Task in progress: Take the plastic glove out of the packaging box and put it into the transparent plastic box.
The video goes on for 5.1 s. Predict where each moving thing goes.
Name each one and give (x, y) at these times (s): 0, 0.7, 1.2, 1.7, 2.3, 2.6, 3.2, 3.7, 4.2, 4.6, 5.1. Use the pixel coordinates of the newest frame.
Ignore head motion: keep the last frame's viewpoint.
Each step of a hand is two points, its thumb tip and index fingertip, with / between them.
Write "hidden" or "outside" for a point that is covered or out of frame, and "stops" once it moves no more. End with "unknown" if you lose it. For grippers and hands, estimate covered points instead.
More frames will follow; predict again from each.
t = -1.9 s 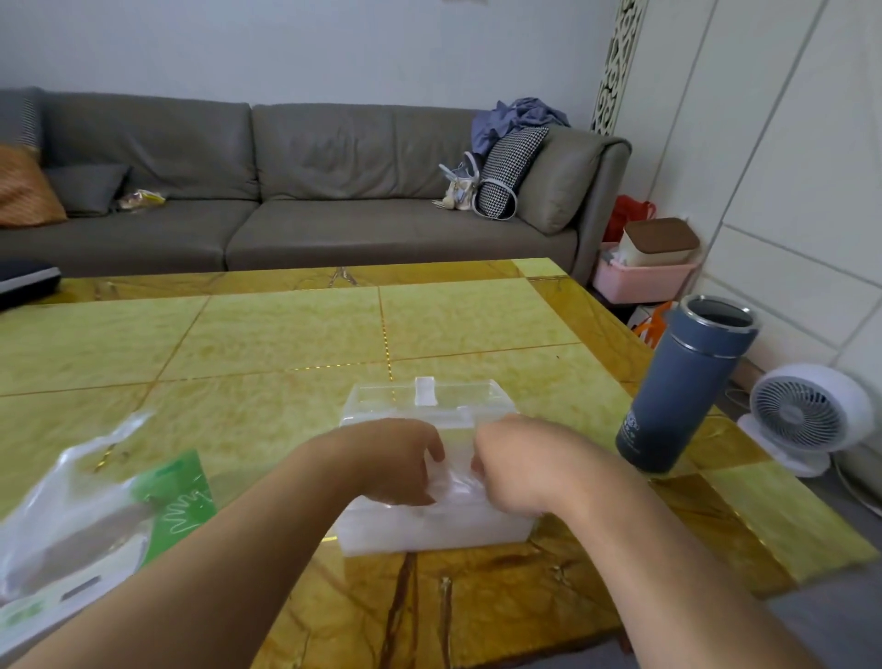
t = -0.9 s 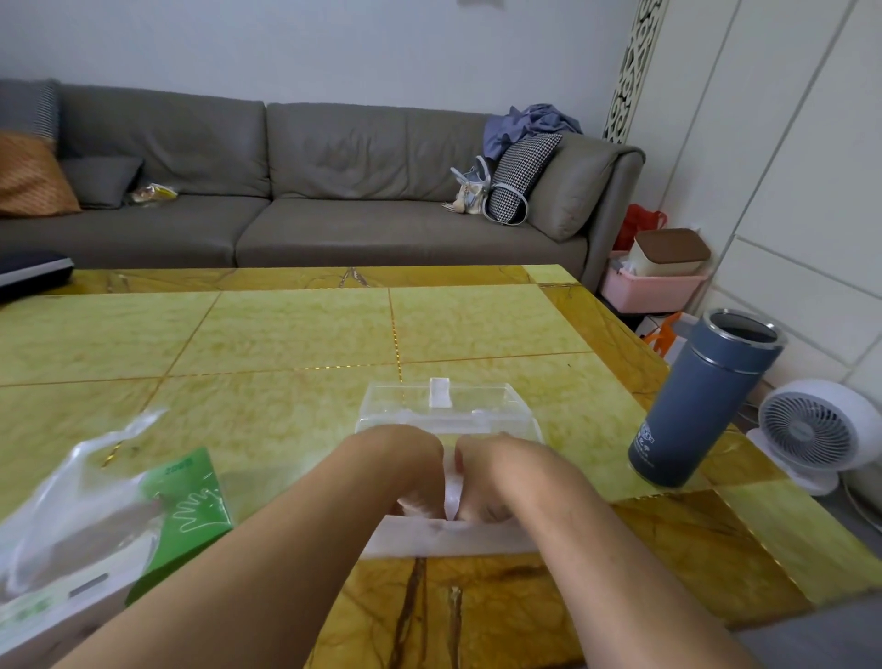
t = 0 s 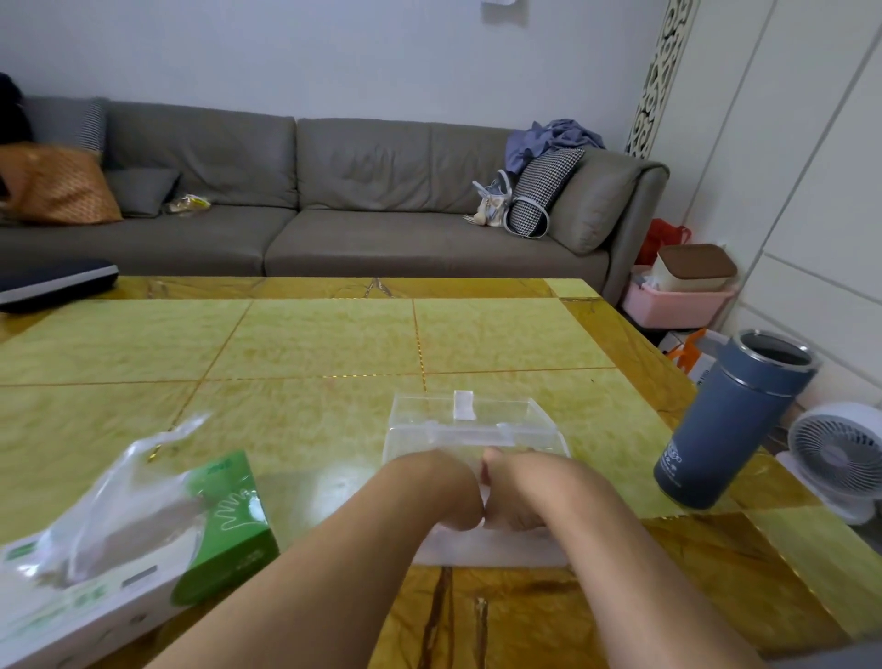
clear plastic glove: (117, 494) (117, 494) (155, 455) (243, 434) (310, 502) (311, 495) (298, 524) (304, 484) (259, 433) (433, 382) (502, 454)
left hand: (457, 497)/(458, 488) (233, 416)/(229, 383) (141, 421)/(138, 426) (199, 424)/(203, 371) (242, 431)/(276, 385) (266, 444)/(281, 433) (263, 462)/(277, 430) (254, 435)/(257, 433) (252, 395)/(246, 382) (350, 458)/(362, 390) (479, 467)/(476, 475)
right hand: (495, 516)/(486, 453) (483, 442)/(450, 426) (247, 598)/(172, 510) (229, 464)/(289, 403) (331, 429)/(329, 441) (380, 392)/(361, 418) (343, 450)/(378, 446) (414, 376)/(402, 406) (306, 386)/(282, 402) (502, 358)/(483, 379) (538, 427)/(534, 456)

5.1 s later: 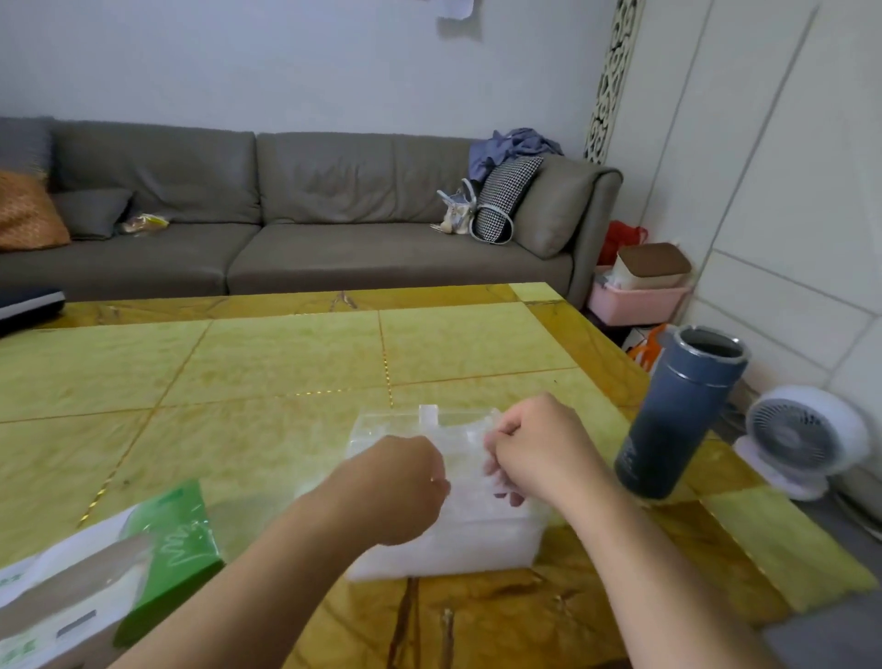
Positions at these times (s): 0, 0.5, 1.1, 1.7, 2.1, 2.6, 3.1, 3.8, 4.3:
clear plastic glove: (464, 462) (472, 490) (444, 501) (448, 519) (449, 513) (419, 517) hidden hidden hidden
left hand: (440, 477)/(439, 486) (448, 528)/(449, 497) (423, 511)/(437, 485) (419, 529)/(410, 519) (414, 526)/(400, 540) (380, 524)/(371, 540) (284, 484)/(333, 466) (85, 586)/(147, 560) (83, 598)/(108, 586)
right hand: (497, 433)/(494, 462) (507, 424)/(507, 427) (469, 508)/(470, 508) (468, 531)/(449, 472) (486, 528)/(486, 497) (431, 525)/(447, 518) (384, 473)/(379, 494) outside/(154, 661) (166, 662)/(150, 643)

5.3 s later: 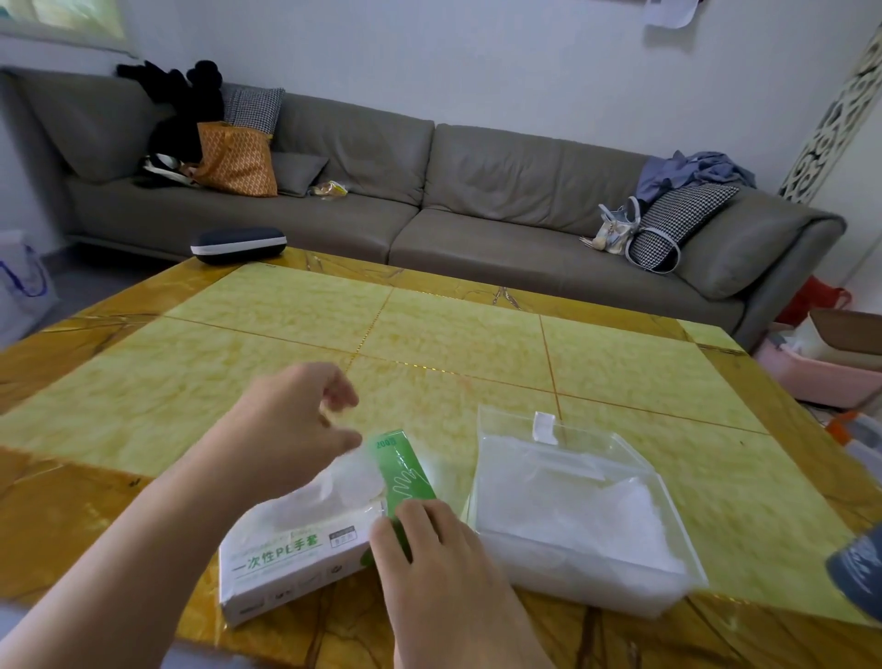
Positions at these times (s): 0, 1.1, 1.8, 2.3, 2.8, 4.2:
clear plastic glove: (345, 462) (485, 414) (543, 421) (546, 459) (530, 470) (608, 499)
left hand: (360, 435)/(361, 419) (460, 423)/(475, 416) (466, 420)/(484, 415) (487, 454)/(491, 429) (507, 450)/(500, 431) (586, 498)/(589, 496)
right hand: (394, 602)/(388, 555) (524, 399)/(479, 418) (599, 412)/(604, 414) (643, 386)/(629, 423) (658, 383)/(626, 430) (654, 472)/(647, 485)

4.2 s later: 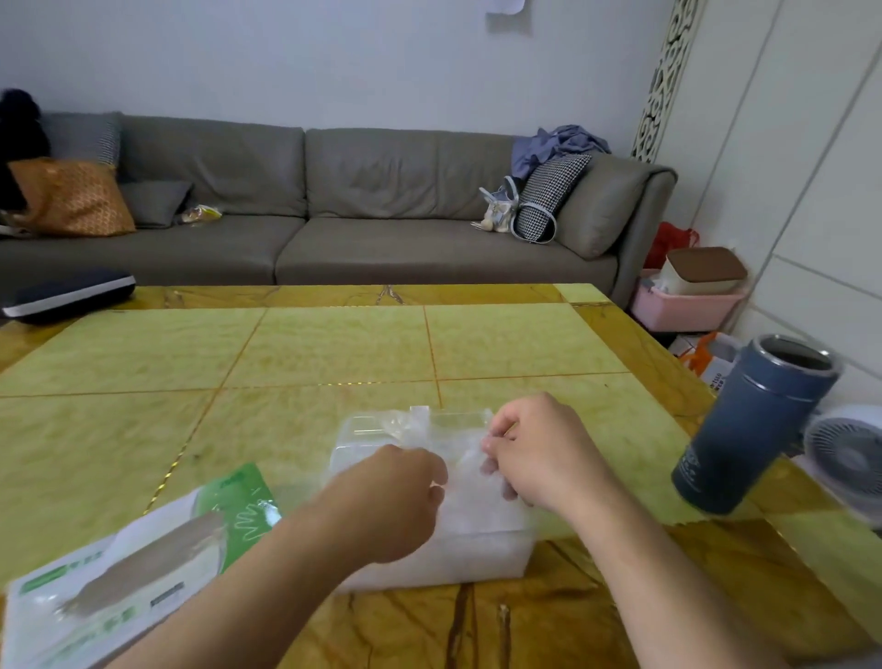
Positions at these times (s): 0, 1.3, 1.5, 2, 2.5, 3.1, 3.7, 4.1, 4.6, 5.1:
clear plastic glove: (462, 476) (429, 511) (437, 517) (436, 523) (428, 527) hidden hidden hidden hidden hidden
left hand: (439, 482)/(449, 477) (413, 511)/(406, 513) (414, 485)/(424, 479) (406, 528)/(393, 491) (374, 528)/(418, 514) (375, 514)/(405, 495) (178, 555)/(187, 560) (195, 556)/(207, 556) (173, 547)/(198, 551) (155, 563)/(188, 556)
right hand: (499, 439)/(492, 453) (461, 533)/(460, 501) (460, 536)/(453, 502) (457, 542)/(469, 457) (460, 532)/(476, 464) (465, 494)/(464, 515) (253, 660)/(213, 583) (240, 621)/(238, 602) (242, 577)/(236, 585) (244, 612)/(239, 596)

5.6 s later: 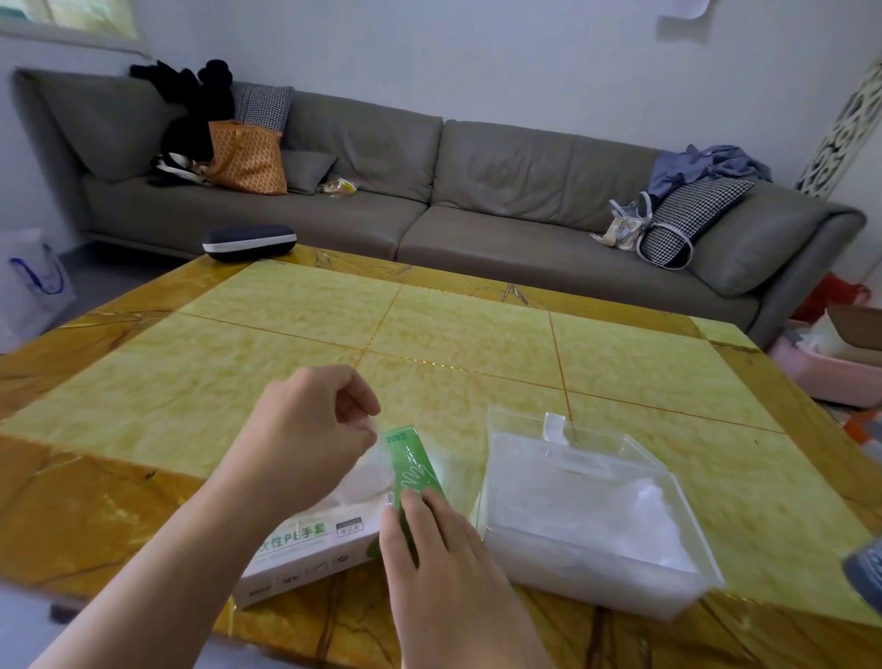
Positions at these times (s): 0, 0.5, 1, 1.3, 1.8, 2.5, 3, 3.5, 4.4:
clear plastic glove: (361, 462) (348, 396) (479, 432) (539, 416) (523, 455) (509, 421) (629, 428) (611, 499) (586, 522)
left hand: (368, 423)/(376, 412) (366, 361)/(363, 367) (482, 416)/(470, 419) (481, 401)/(465, 418) (491, 409)/(482, 414) (470, 401)/(464, 376) (589, 446)/(611, 444) (588, 538)/(582, 501) (567, 544)/(560, 505)
right hand: (411, 567)/(397, 548) (404, 581)/(391, 561) (486, 416)/(462, 435) (578, 414)/(569, 417) (554, 436)/(561, 428) (560, 489)/(594, 350) (645, 447)/(647, 457) (655, 479)/(678, 505) (612, 548)/(632, 545)

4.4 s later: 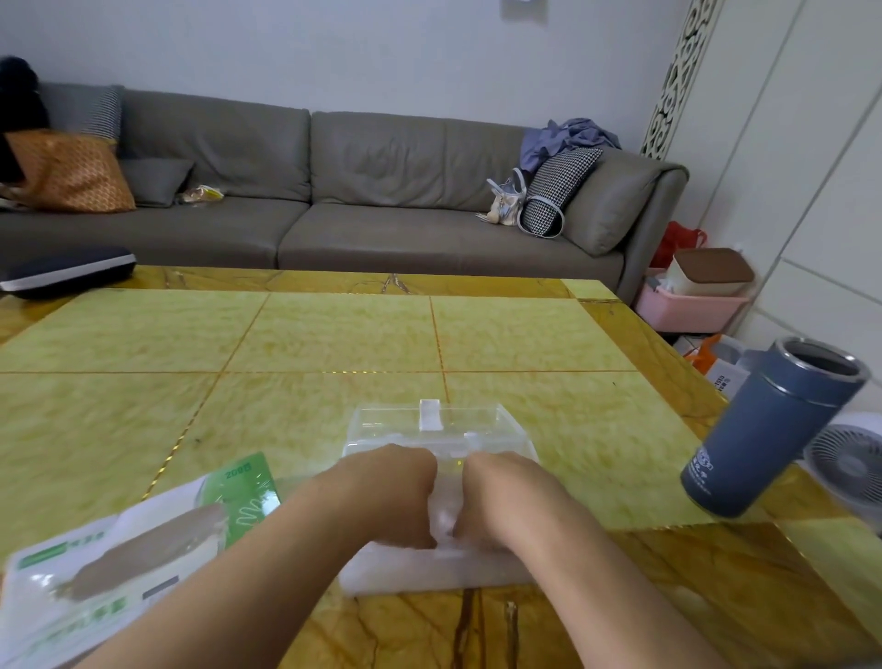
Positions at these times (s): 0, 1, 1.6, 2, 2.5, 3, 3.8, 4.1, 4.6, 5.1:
green and white glove packaging box: (138, 560) (158, 570) (173, 532) (178, 530) (183, 535) (165, 547) stops
clear plastic glove: hidden hidden hidden (229, 507) (219, 516) (185, 493) (325, 410) (353, 471) (354, 476) (337, 447)
left hand: (428, 531)/(425, 492) (190, 531)/(173, 560) (209, 516)/(191, 533) (185, 522)/(202, 533) (168, 532)/(168, 561) (184, 464)/(193, 454) (288, 432)/(306, 407) (321, 463)/(321, 457) (317, 463)/(310, 471) (304, 441)/(313, 418)
right hand: (472, 523)/(484, 516) (308, 554)/(260, 494) (277, 598)/(283, 569) (283, 635)/(281, 583) outside/(281, 586) (273, 618)/(237, 529) (348, 403)/(320, 424) (377, 410)/(357, 423) (421, 378)/(440, 393) (364, 400)/(368, 423)

